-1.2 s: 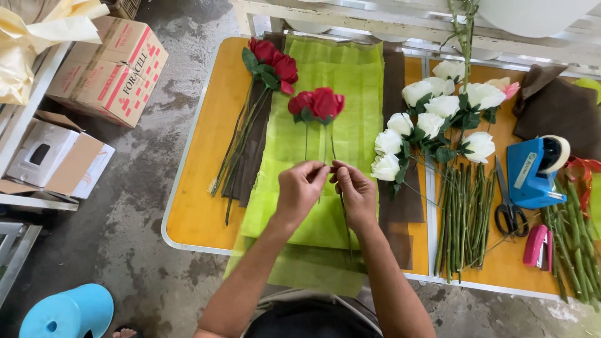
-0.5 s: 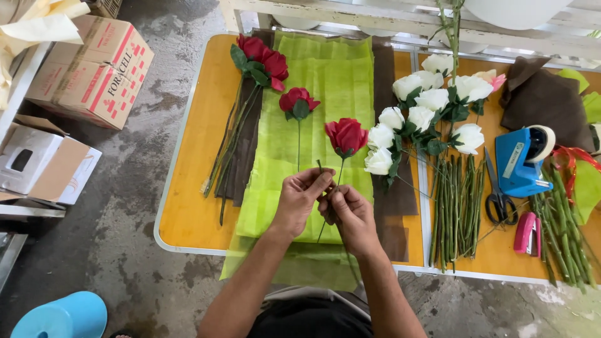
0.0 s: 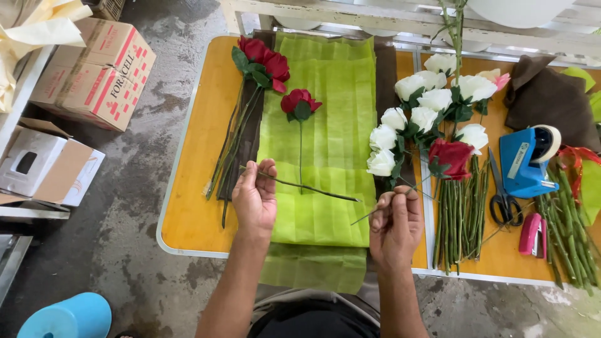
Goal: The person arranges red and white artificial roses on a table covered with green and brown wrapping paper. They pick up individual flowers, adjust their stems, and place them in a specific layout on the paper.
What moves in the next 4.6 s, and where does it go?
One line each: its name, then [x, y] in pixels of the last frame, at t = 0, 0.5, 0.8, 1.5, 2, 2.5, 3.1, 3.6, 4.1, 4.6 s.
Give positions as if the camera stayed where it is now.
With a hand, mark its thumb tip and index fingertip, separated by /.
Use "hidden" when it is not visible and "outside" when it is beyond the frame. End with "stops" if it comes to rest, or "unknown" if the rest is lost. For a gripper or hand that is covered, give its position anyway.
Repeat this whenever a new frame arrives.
red artificial rose with thin wire stem: [441, 166] [419, 169] [428, 137] [419, 134] [474, 122] [461, 119] [427, 107] [401, 107] [367, 114] [405, 131]
long green stem tube: [300, 186] [300, 185] [306, 207] [313, 247] [320, 256] [320, 259] [318, 260] [315, 260] [306, 258] [299, 255]
left hand: [253, 163]/[259, 166] [252, 168]/[258, 170] [216, 210]/[265, 195] [333, 205]/[343, 193] [344, 221]/[349, 206] [345, 224]/[350, 207] [345, 224]/[351, 210] [345, 219]/[351, 218] [337, 214]/[341, 219] [338, 221]/[338, 231]
right hand: [401, 197]/[398, 188] [354, 205]/[350, 194] [375, 189]/[368, 183] [376, 182]/[367, 177] [395, 177]/[391, 181] [383, 178]/[381, 185] [372, 177]/[368, 185] [361, 180]/[361, 186] [347, 185]/[343, 188] [363, 182]/[366, 187]

